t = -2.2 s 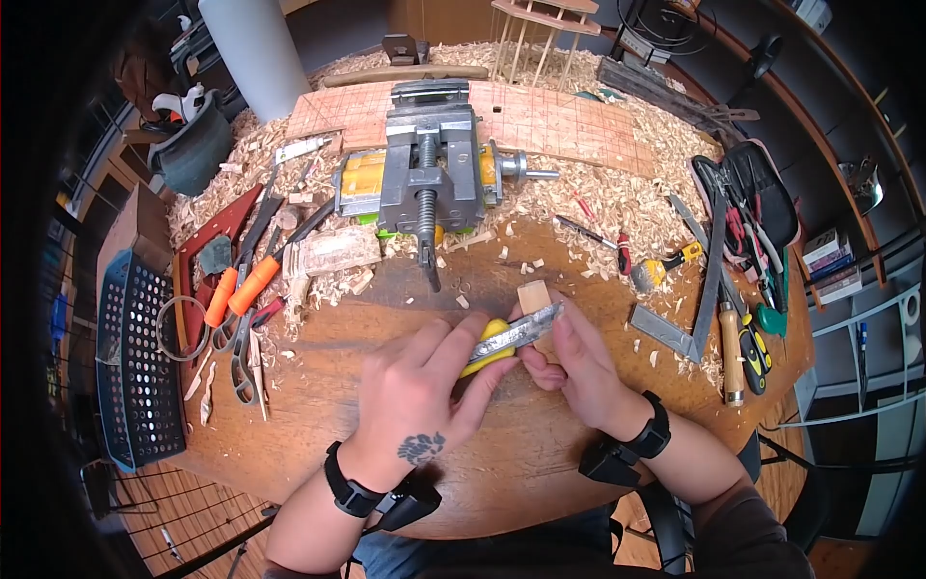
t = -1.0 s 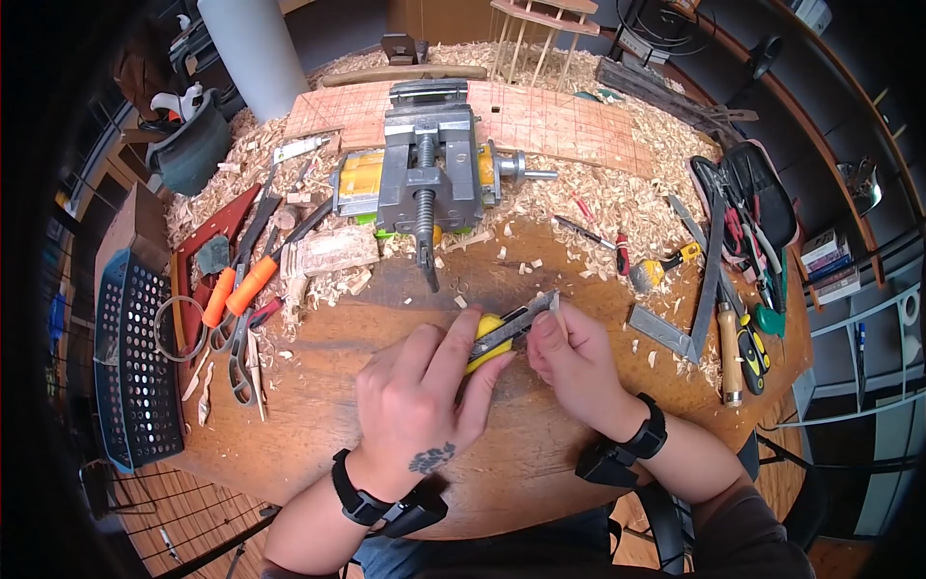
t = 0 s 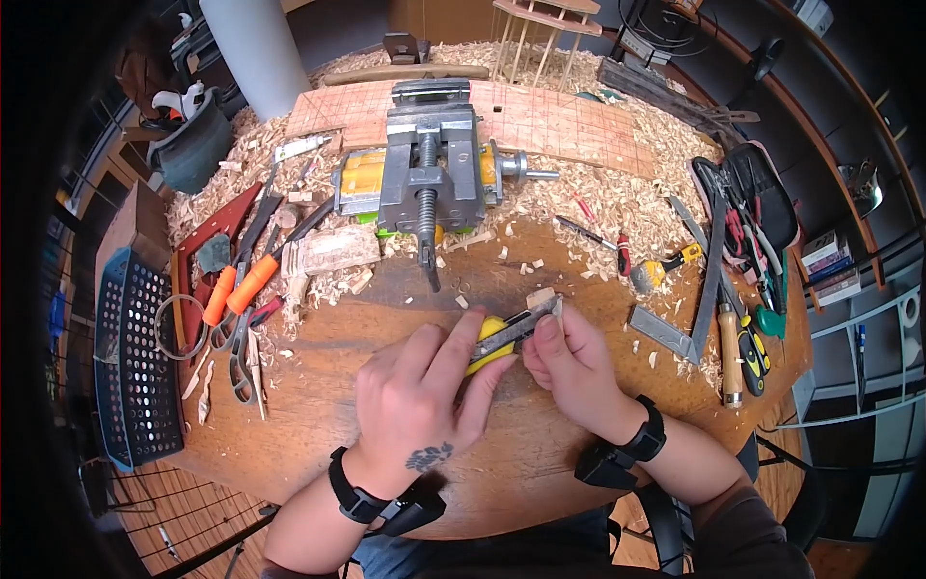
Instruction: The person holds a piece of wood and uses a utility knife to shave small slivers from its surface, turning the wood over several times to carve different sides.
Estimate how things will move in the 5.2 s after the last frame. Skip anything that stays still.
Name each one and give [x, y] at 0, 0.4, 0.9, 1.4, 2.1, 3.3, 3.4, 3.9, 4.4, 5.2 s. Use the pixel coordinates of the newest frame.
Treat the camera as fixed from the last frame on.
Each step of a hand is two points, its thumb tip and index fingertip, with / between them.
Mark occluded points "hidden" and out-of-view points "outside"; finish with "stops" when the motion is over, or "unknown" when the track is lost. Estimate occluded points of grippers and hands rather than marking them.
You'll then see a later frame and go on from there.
yellow utility knife: [495, 340] [495, 343] [495, 343] [502, 345] [463, 321] [491, 345] [492, 345] stops
left hand: [495, 361]/[476, 312] [492, 364]/[479, 317] [495, 361]/[477, 312] [512, 358]/[488, 315] [485, 332]/[458, 293] [497, 367]/[472, 320] [496, 365]/[472, 318] [497, 368]/[472, 323] stops
right hand: [537, 322]/[514, 338] [540, 324]/[522, 334] [534, 321]/[516, 336] [549, 307]/[529, 336] [554, 300]/[517, 316] [523, 335]/[517, 333] [519, 336]/[519, 333] [534, 331]/[526, 332] [527, 336]/[517, 335] [551, 330]/[525, 330]

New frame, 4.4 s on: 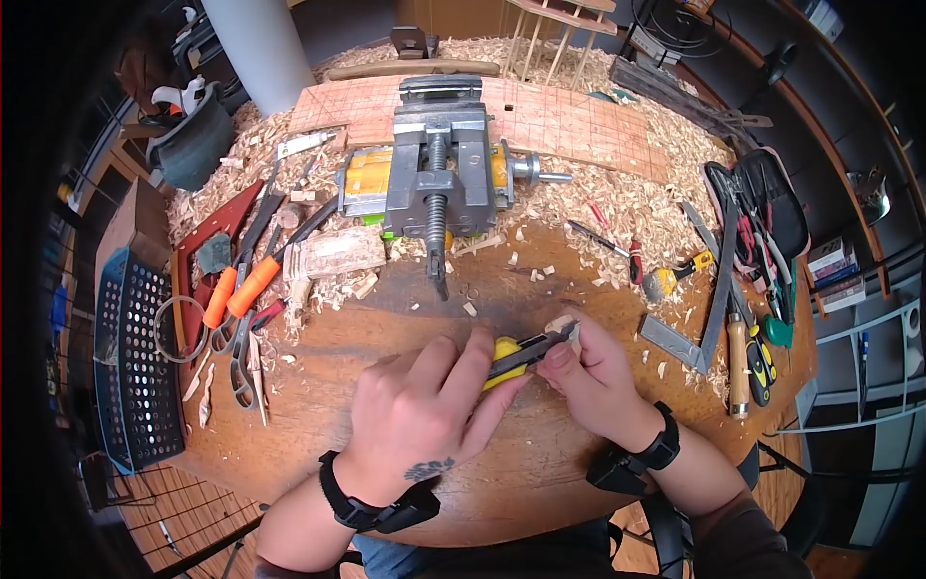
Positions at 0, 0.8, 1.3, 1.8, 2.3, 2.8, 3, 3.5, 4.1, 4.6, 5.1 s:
right hand: [538, 349]/[527, 346] [564, 346]/[536, 343] [551, 349]/[538, 350] [559, 348]/[537, 346] [555, 348]/[528, 351] [550, 346]/[531, 344] [559, 343]/[525, 334] [559, 330]/[528, 343] [553, 343]/[526, 327] [545, 351]/[525, 309] [545, 354]/[531, 297]

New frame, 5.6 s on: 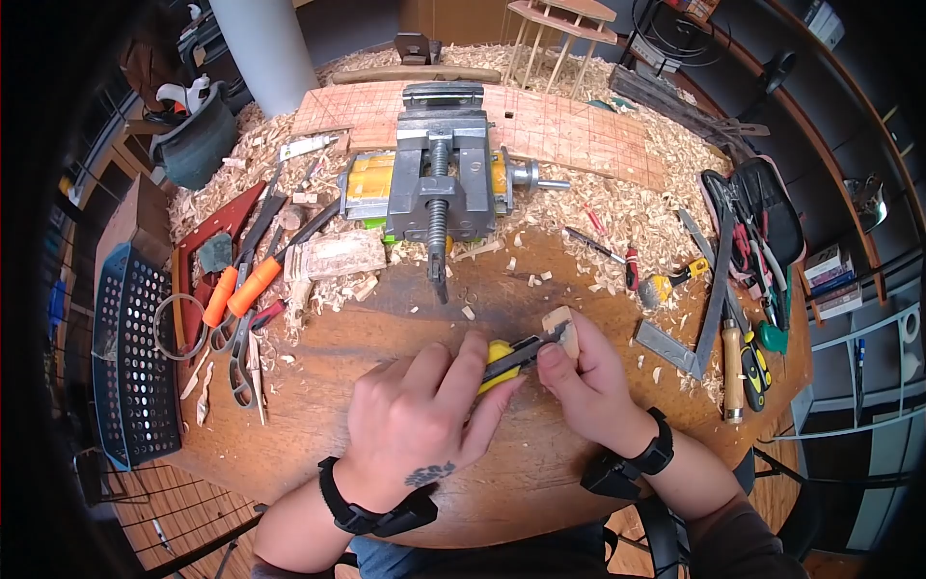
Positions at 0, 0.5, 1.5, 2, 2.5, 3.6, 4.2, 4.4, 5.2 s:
small flat piece of wood: [566, 334] [554, 331] [540, 337] [549, 336] [547, 335] [537, 331] [543, 338] [555, 341] [554, 340]
right hand: [533, 352]/[524, 341] [546, 351]/[523, 338] [543, 358]/[510, 349] [537, 356]/[513, 349] [539, 360]/[517, 348] [531, 352]/[505, 342] [522, 349]/[518, 343] [522, 348]/[526, 354] [523, 343]/[517, 346]

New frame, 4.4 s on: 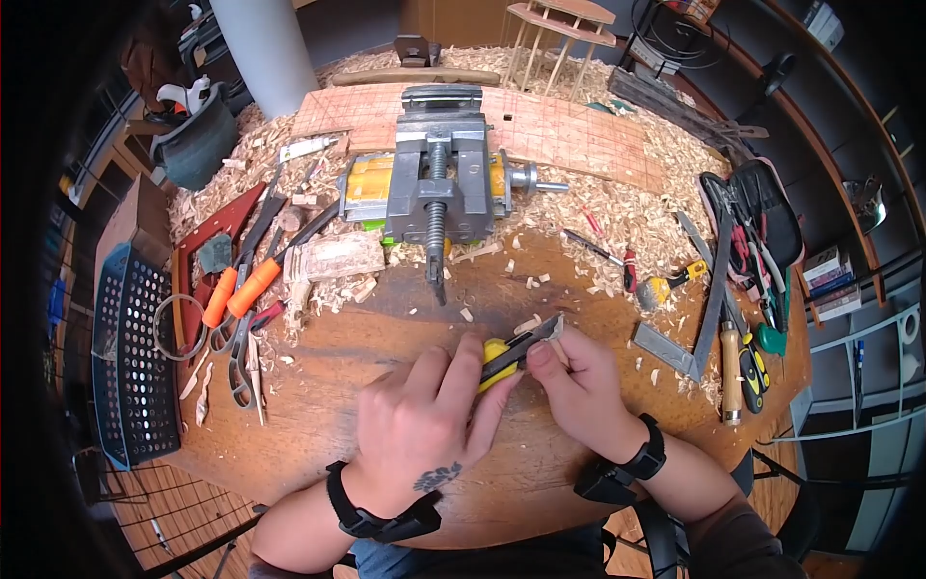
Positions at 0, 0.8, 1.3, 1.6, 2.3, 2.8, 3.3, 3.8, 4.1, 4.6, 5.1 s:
small flat piece of wood: [553, 343] [552, 342] [537, 334] [539, 337] [533, 333] [536, 335] [556, 343] [554, 341] [553, 340] [538, 333] [555, 341]

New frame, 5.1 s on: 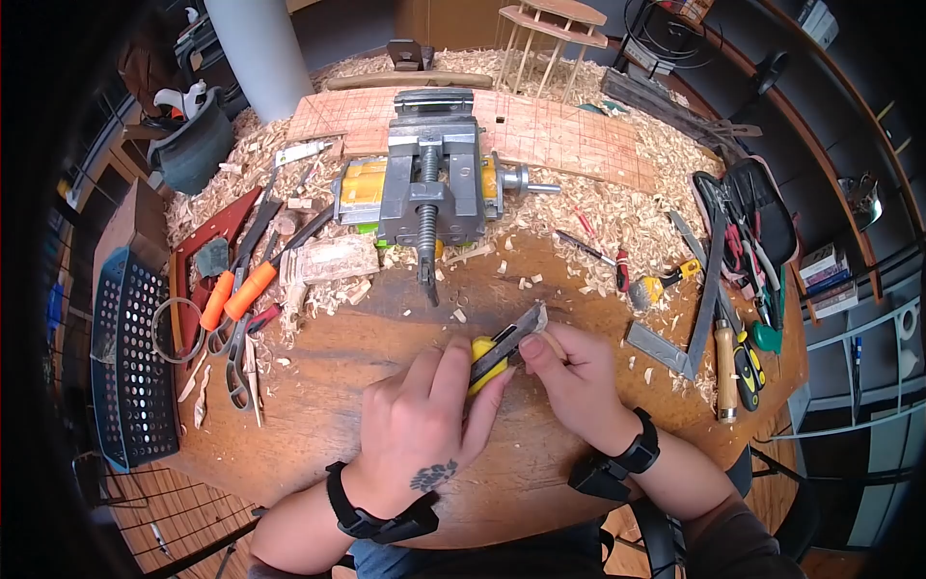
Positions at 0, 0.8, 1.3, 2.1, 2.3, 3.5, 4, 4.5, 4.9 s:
yellow utility knife: [486, 360] [488, 362] [473, 353] [470, 352] [470, 351] [467, 345] [467, 319] [476, 337] [473, 339]
small flat piece of wood: [547, 340] [540, 336] [544, 343] [548, 335] [548, 334] [546, 296] [572, 276] [563, 282] [575, 283]
right hand: [515, 343]/[525, 360] [517, 345]/[507, 347] [553, 327]/[528, 369] [571, 320]/[522, 346] [563, 321]/[526, 343] [549, 305]/[545, 309] [590, 266]/[552, 285] [579, 268]/[545, 294] [594, 267]/[554, 292]

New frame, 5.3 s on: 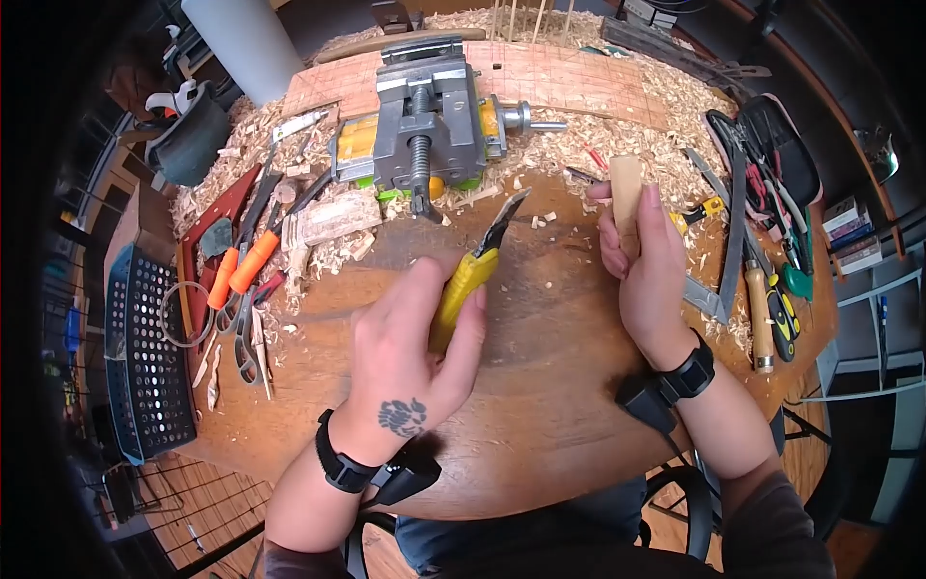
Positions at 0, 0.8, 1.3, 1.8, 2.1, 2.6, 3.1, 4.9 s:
yellow utility knife: [472, 274] [468, 284] [466, 262] [470, 269] [470, 274] [467, 286] [477, 299] [484, 310]
small flat piece of wood: [627, 203] [565, 259] [556, 269] [563, 284] [563, 282] [564, 292] [563, 297] [568, 302]
left hand: [468, 296]/[464, 265] [470, 289]/[478, 263] [452, 270]/[473, 259] [464, 284]/[467, 264] [471, 289]/[472, 264] [480, 298]/[475, 275] [476, 303]/[477, 298] [494, 310]/[470, 332]
right hand: [646, 183]/[589, 190] [581, 227]/[534, 267] [570, 234]/[524, 272] [570, 246]/[544, 300] [571, 245]/[545, 301] [566, 248]/[544, 314] [563, 253]/[543, 320] [568, 258]/[540, 327]

